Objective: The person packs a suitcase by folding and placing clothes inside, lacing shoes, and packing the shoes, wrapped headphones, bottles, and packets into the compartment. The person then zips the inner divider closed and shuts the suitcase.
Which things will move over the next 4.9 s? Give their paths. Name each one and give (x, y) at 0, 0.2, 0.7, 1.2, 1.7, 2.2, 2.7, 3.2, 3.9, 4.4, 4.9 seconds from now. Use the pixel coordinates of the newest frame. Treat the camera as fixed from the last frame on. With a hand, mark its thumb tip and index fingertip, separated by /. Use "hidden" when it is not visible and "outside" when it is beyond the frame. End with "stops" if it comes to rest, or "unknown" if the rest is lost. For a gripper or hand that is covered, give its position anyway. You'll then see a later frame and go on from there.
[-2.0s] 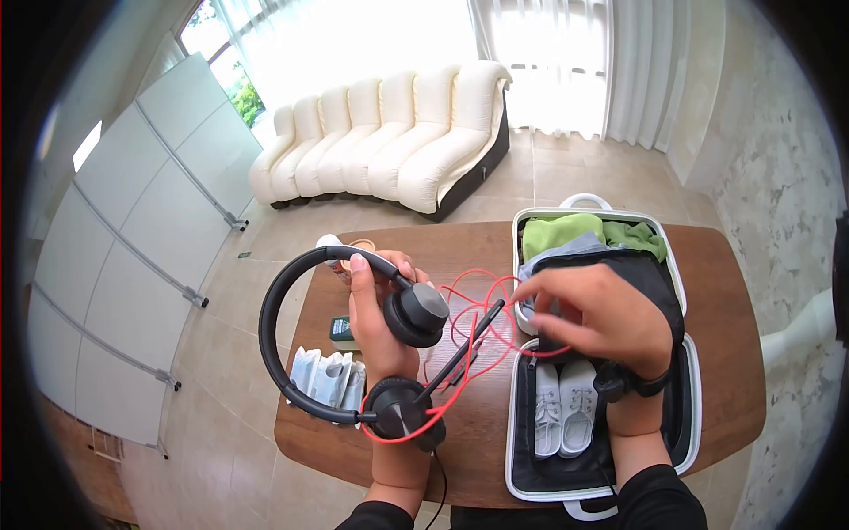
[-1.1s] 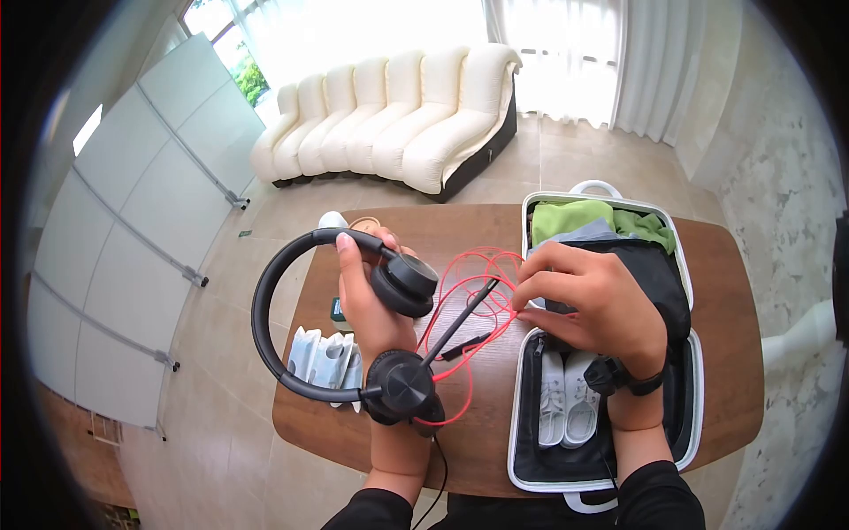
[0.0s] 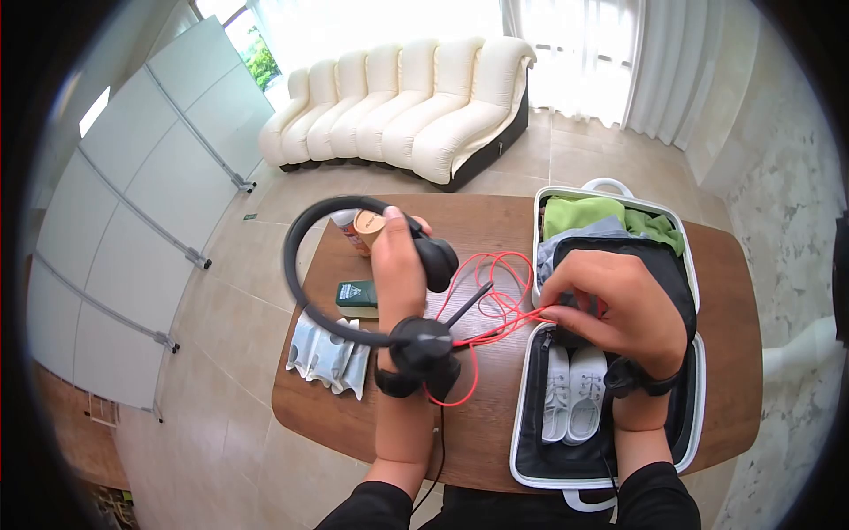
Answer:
black headset with red cable: (385, 291) (408, 277) (472, 265) (514, 255) (604, 174) (682, 181) (672, 213) (630, 173) (667, 145) (604, 152) (508, 173)
left hand: (388, 206)/(421, 230) (414, 209)/(434, 239) (435, 218)/(440, 231) (450, 220)/(460, 223) (510, 284)/(493, 197) (456, 284)/(470, 283) (420, 262)/(434, 263) (445, 282)/(460, 299) (438, 244)/(420, 189) (536, 286)/(545, 279) (525, 313)/(530, 293)
right hand: (553, 314)/(559, 300) (552, 305)/(554, 293) (529, 305)/(526, 268) (565, 250)/(554, 264) (685, 206)/(644, 199) (713, 196)/(690, 204) (692, 214)/(679, 233) (651, 205)/(637, 207) (708, 215)/(682, 185) (651, 218)/(621, 188) (557, 247)/(539, 223)

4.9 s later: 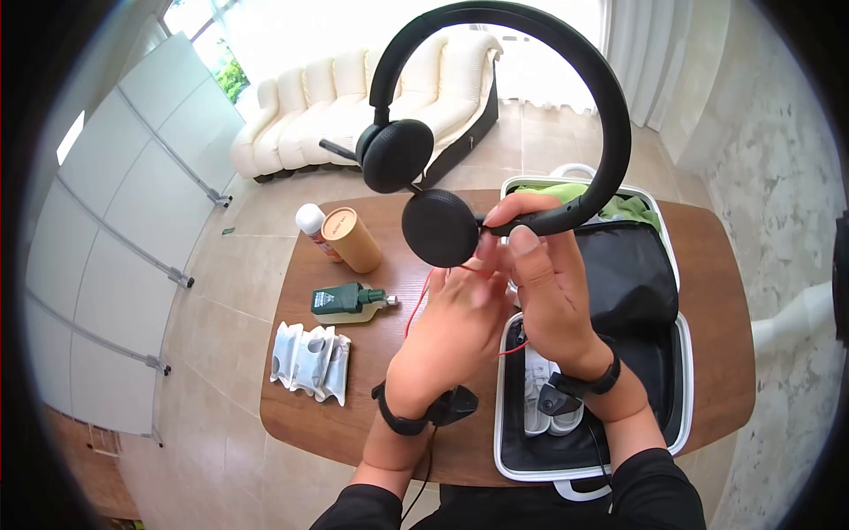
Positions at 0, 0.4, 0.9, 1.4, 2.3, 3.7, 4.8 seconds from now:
black headset with red cable: (464, 159) (444, 180) (415, 202) (512, 268) (484, 314) (482, 384) (436, 298)
left hand: (499, 305)/(502, 284) (394, 249)/(420, 177) (362, 208)/(396, 217) (458, 231)/(463, 242) (432, 300)/(447, 315) (426, 333)/(493, 345) (396, 299)/(427, 287)
right hand: (520, 231)/(499, 207) (512, 229)/(488, 224) (510, 277)/(509, 263) (571, 273)/(585, 262) (500, 254)/(511, 241) (543, 369)/(545, 364) (543, 375)/(550, 366)

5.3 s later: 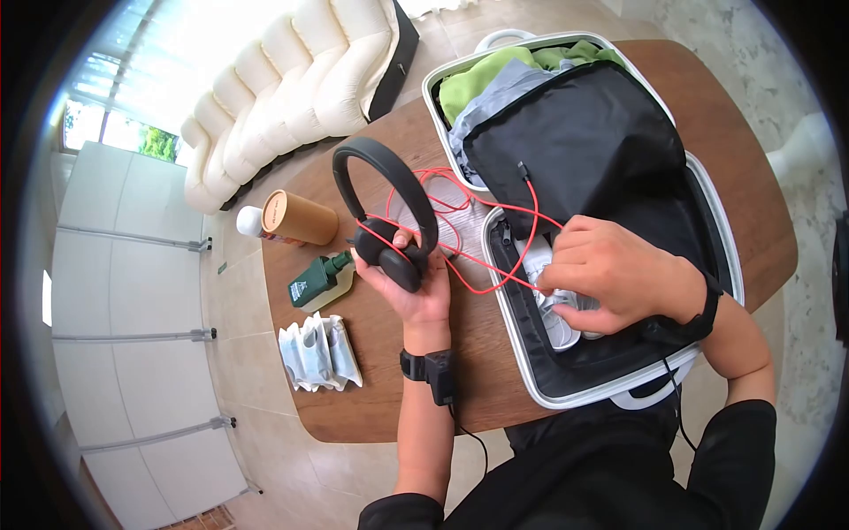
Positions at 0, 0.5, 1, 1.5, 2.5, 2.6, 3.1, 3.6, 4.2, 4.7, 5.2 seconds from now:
black headset with red cable: (386, 225) (366, 231) (348, 242) (349, 240) (380, 230) (387, 226) (388, 224) (389, 223) (406, 219) stops
left hand: (354, 250)/(377, 223) (349, 255)/(370, 229) (331, 260)/(357, 237) (337, 257)/(364, 223) (348, 255)/(380, 226) (343, 255)/(377, 228) (345, 257)/(379, 224) (344, 257)/(376, 224) (349, 254)/(392, 221) stops
right hand: (562, 309)/(555, 291) (560, 276)/(582, 264) (572, 299)/(578, 280) (575, 327)/(540, 310) (568, 324)/(573, 350) (557, 303)/(556, 316) (561, 324)/(558, 323) (560, 322)/(564, 318) (558, 330)/(566, 327) (561, 342)/(570, 337) (560, 344)/(571, 337)

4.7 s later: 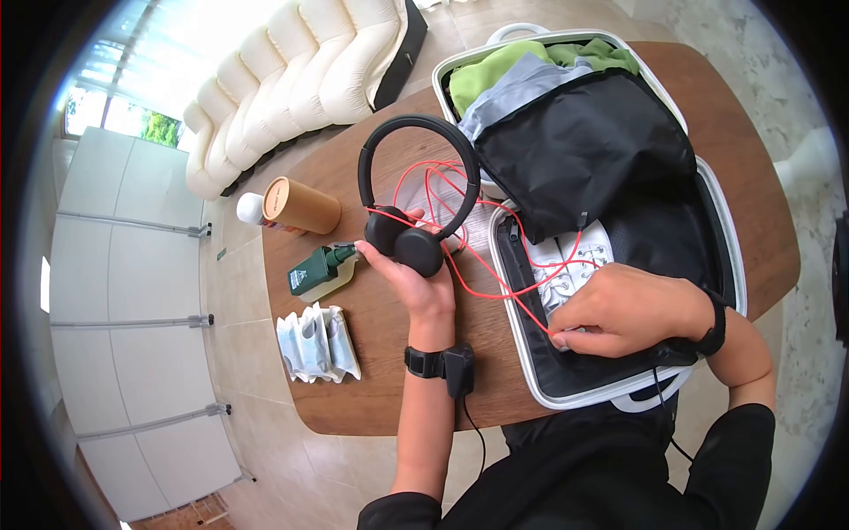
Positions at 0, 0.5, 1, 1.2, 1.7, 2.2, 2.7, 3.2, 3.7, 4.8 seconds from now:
black headset with red cable: (413, 212) (415, 214) (418, 211) (422, 210) (381, 223) (347, 343) (416, 398) (431, 398) (466, 421) (428, 424)
left hand: (354, 246)/(393, 210) (354, 247)/(397, 210) (354, 246)/(400, 210) (356, 247)/(398, 210) (323, 279)/(370, 226) (325, 400)/(307, 339) (368, 434)/(363, 356) (356, 415)/(376, 354) (398, 441)/(420, 372) (337, 474)/(381, 382)
right hand: (567, 343)/(576, 338) (566, 346)/(577, 339) (567, 344)/(579, 338) (567, 344)/(574, 338) (586, 360)/(560, 350) (577, 447)/(560, 427) (509, 361)/(504, 363) (464, 334)/(458, 325) (416, 297)/(417, 279) (441, 328)/(449, 321)

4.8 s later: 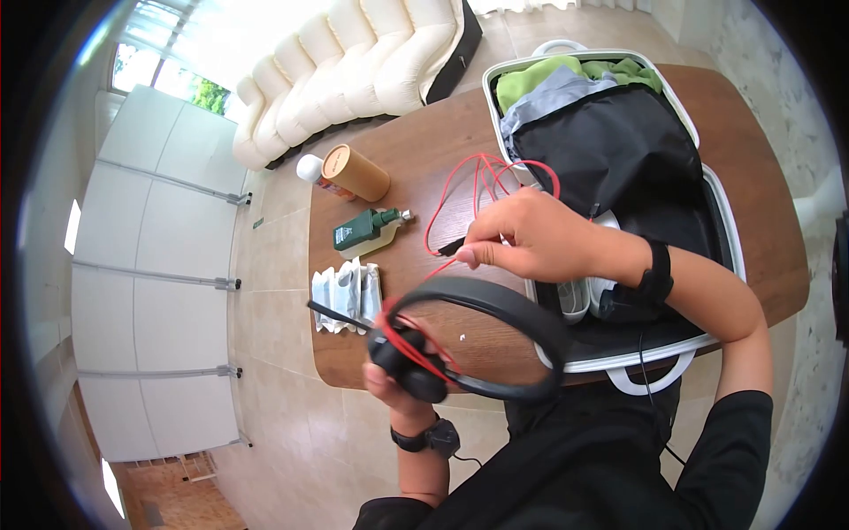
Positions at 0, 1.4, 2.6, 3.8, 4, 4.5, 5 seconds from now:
black headset with red cable: (444, 344) (380, 291) (400, 294) (458, 330) (461, 341) (462, 360) (340, 320)
left hand: (355, 375)/(409, 311) (335, 327)/(349, 304) (358, 317)/(362, 295) (430, 337)/(422, 305) (429, 351)/(428, 312) (401, 375)/(439, 325) (285, 354)/(315, 310)
right hand: (469, 259)/(475, 259) (507, 357)/(521, 343) (531, 364)/(534, 352) (497, 286)/(509, 261) (497, 282)/(515, 250) (485, 286)/(504, 287) (482, 346)/(503, 336)

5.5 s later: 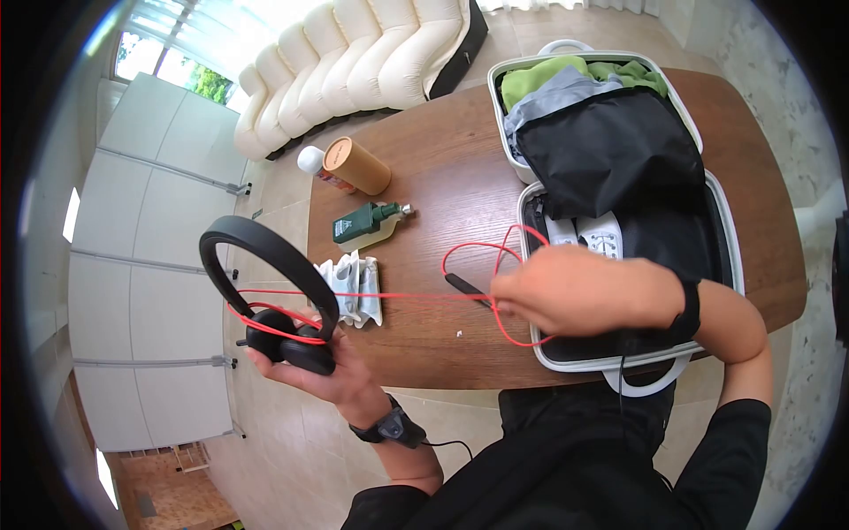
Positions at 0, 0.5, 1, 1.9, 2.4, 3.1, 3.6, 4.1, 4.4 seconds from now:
black headset with red cable: (276, 307) (237, 333) (230, 337) (274, 293) (278, 289) (282, 288) stops
left hand: (245, 357)/(264, 314) (231, 372)/(237, 327) (223, 373)/(222, 332) (246, 333)/(275, 308) (246, 334)/(272, 303) (247, 336)/(274, 303) (250, 334)/(279, 302) (251, 333)/(281, 302) (258, 327)/(284, 300)
right hand: (510, 310)/(520, 305) (513, 256)/(527, 261) (563, 251)/(573, 242) (641, 240)/(632, 233) (623, 193)/(628, 188) (608, 177)/(624, 192) (615, 166)/(609, 169) (634, 193)/(632, 211) (623, 291)/(627, 283)

